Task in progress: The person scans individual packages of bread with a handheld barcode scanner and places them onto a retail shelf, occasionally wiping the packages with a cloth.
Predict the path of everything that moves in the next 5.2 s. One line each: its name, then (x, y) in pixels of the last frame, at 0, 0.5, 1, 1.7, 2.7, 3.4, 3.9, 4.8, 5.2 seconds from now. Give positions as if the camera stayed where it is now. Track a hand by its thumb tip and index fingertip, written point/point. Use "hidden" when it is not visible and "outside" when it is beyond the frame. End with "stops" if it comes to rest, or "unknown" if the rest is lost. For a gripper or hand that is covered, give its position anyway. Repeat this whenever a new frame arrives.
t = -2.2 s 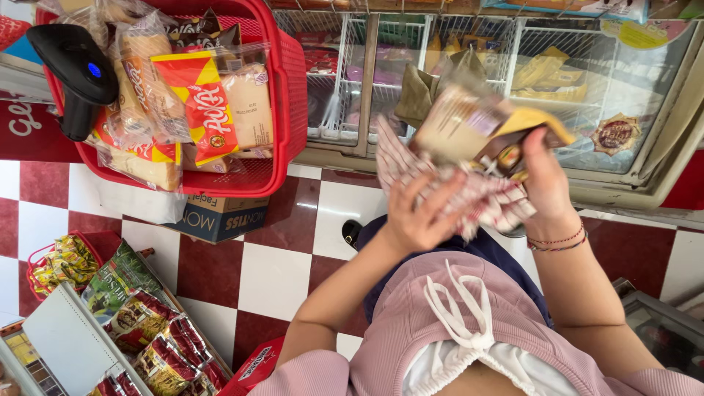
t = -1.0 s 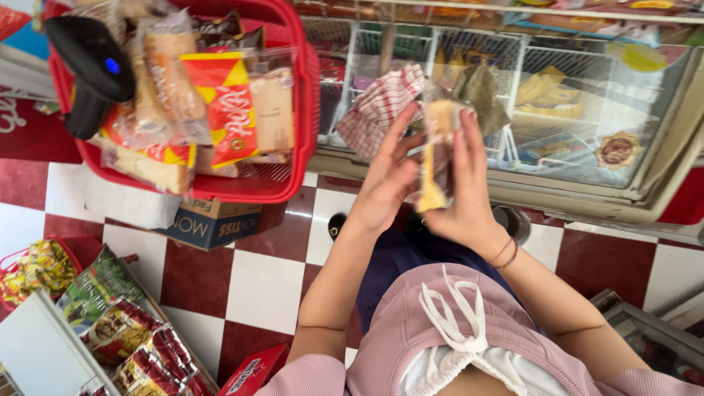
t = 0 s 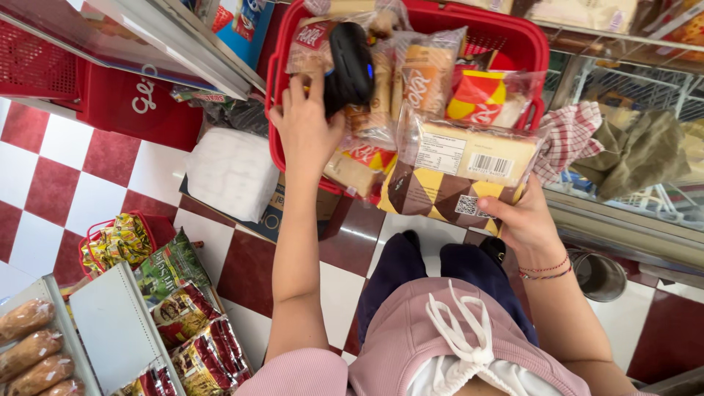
black handheld barcode scanner: (348, 66) (357, 135) (400, 215) (337, 120) (370, 162) (170, 12) outside outside outside
brown and yellow Aoka bread pack: (460, 174) (441, 149) (426, 130) (375, 170) (493, 129) (290, 31) outside outside outside
left hand: (336, 116)/(312, 62) (358, 187)/(350, 156) (389, 263)/(387, 234) (349, 174)/(342, 139) (340, 209)/(402, 107) (168, 74)/outside outside outside outside
right hand: (478, 201)/(487, 156) (429, 186)/(456, 135) (425, 174)/(455, 135) (421, 203)/(422, 153) (444, 127)/(399, 42) outside outside outside outside

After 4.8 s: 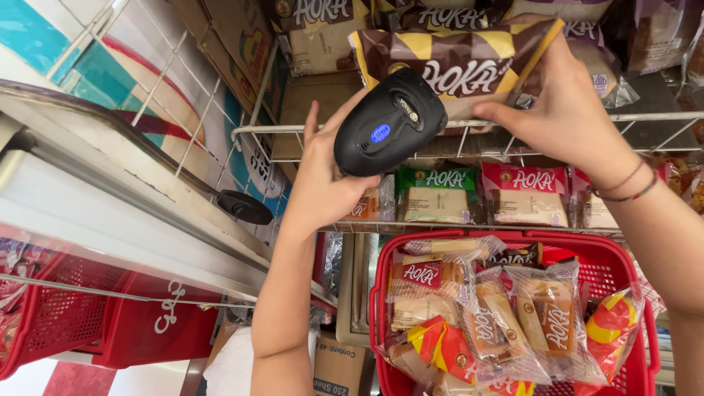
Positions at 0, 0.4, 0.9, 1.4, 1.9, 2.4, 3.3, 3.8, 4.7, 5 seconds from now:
black handheld barcode scanner: (389, 123) (399, 109) (416, 111) (401, 220) (463, 321) (494, 320) (512, 390) (513, 391) outside outside
brown and yellow Aoka bread pack: (456, 72) (450, 77) (473, 130) hidden hidden hidden hidden hidden hidden hidden
orange-label Aoka bread pack: (549, 317) (549, 317) (549, 317) (549, 317) (547, 336) (583, 320) (621, 382) (636, 361) outside outside
left hand: (381, 186)/(386, 109) (393, 163)/(393, 108) (401, 157)/(389, 122) (408, 267)/(386, 224) (473, 357)/(472, 341) (509, 367)/(512, 321) outside/(521, 369) outside/(531, 385) outside outside/(485, 373)
right hand: (474, 106)/(511, 29) (480, 96)/(502, 43) unknown

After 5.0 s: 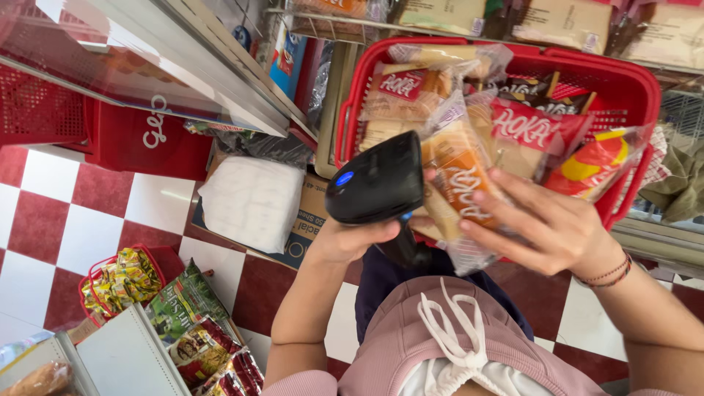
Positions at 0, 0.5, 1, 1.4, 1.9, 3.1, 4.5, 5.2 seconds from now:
black handheld barcode scanner: (377, 181) (315, 108) (300, 81) (304, 38) (301, 1) (306, 15) (318, 97) (298, 113)
orange-label Aoka bread pack: (460, 181) (369, 115) (356, 26) outside outside outside outside outside
red-label Aoka bread roll pack: (405, 91) (405, 91) (405, 91) (405, 91) (405, 91) (405, 91) (391, 75) (419, 118)
left hand: (396, 232)/(407, 157) (330, 148)/(329, 96) (318, 116)/(302, 58) (318, 67)/(300, 22) (319, 30)/outside (321, 33)/(307, 5) (326, 145)/(363, 82) (310, 163)/(343, 116)
right hand: (497, 219)/(471, 215) (389, 141)/(381, 89) (394, 55)/(399, 13) (360, 23)/outside outside (364, 6)/outside (424, 101)/(449, 70) (466, 128)/(454, 111)

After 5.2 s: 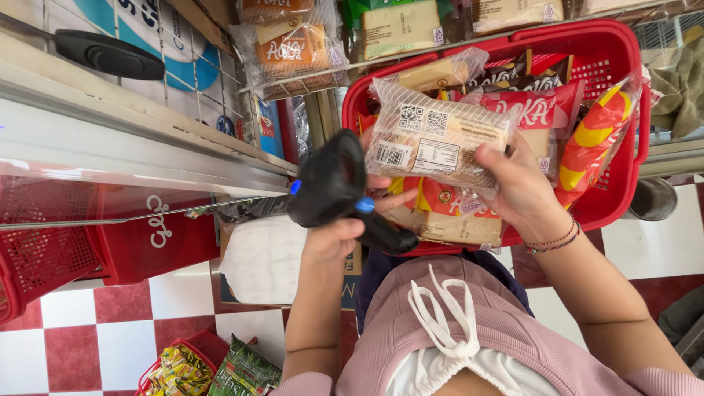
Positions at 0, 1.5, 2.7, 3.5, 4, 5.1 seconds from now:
black handheld barcode scanner: (331, 183) (465, 191) (439, 142) outside outside hidden
red-label Aoka bread roll pack: (438, 141) (535, 146) (540, 68) outside outside hidden
left hand: (360, 226)/(374, 170) (498, 238)/(490, 171) (474, 189)/(471, 112) (428, 46)/outside outside unknown
right hand: (487, 136)/(464, 121) (539, 169)/(602, 155) (505, 117)/(487, 96) outside unknown

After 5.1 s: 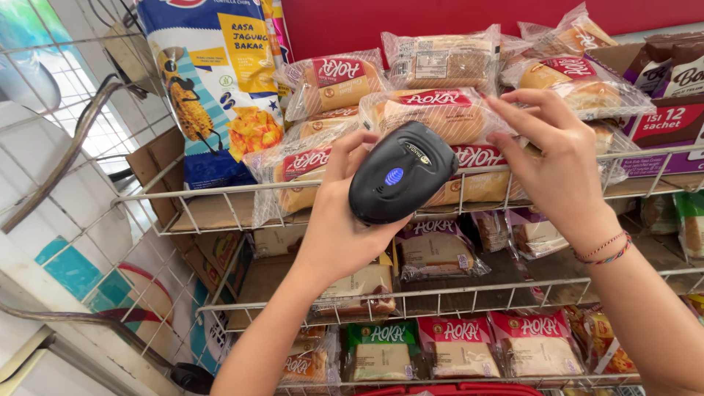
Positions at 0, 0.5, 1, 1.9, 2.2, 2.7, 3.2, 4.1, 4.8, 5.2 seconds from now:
black handheld barcode scanner: (401, 173) (398, 159) (351, 319) outside outside outside outside outside outside (302, 359)
orange-label Aoka bread pack: outside outside outside outside outside outside outside outside (363, 380) (334, 315)
left hand: (407, 214)/(414, 190) (407, 201)/(397, 146) (377, 340)/(360, 305) outside outside outside outside outside outside (319, 385)/(311, 361)
right hand: (497, 139)/(497, 104) (504, 129)/(494, 106) (553, 244)/(553, 227) outside outside outside outside outside (405, 385)/(404, 360) (361, 330)/(359, 305)

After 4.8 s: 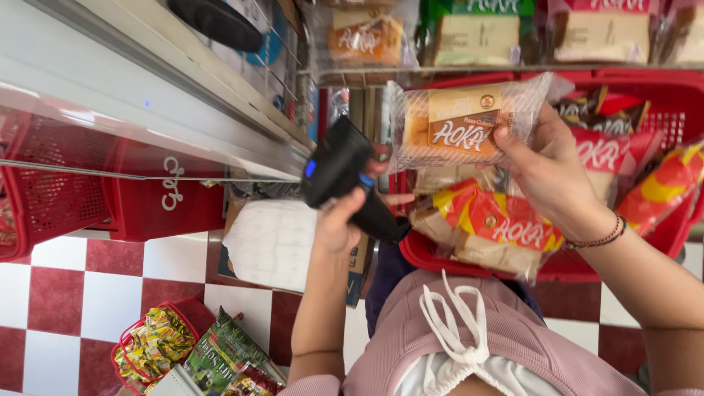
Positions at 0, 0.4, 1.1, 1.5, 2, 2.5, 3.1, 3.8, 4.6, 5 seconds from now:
black handheld barcode scanner: (338, 165) (335, 94) (318, 59) (317, 63) (307, 101) (394, 118) (465, 158) (430, 132) (465, 197) (427, 162)
orange-label Aoka bread pack: (462, 123) (401, 20) (357, 2) (352, 1) stops
brown-label Aoka bread roll pack: (516, 117) (516, 117) (516, 117) (516, 117) (505, 101) (496, 87) (555, 100) (556, 147) (591, 142) (529, 156)
left hand: (357, 194)/(364, 154) (361, 128)/(347, 98) (345, 80)/(315, 59) (346, 79)/(330, 67) (346, 115)/(331, 98) (415, 146)/(411, 129) (474, 205)/(481, 114) (430, 179)/(461, 123) (466, 229)/(466, 200) (453, 212)/(472, 149)
right hand: (498, 134)/(500, 102) (436, 56)/(435, 13) (395, 26)/outside (390, 23)/outside (447, 9)/outside (540, 94)/(554, 82) (589, 111)/(599, 119) (578, 153)/(639, 84) (632, 148)/(652, 135) (543, 203)/(567, 210)

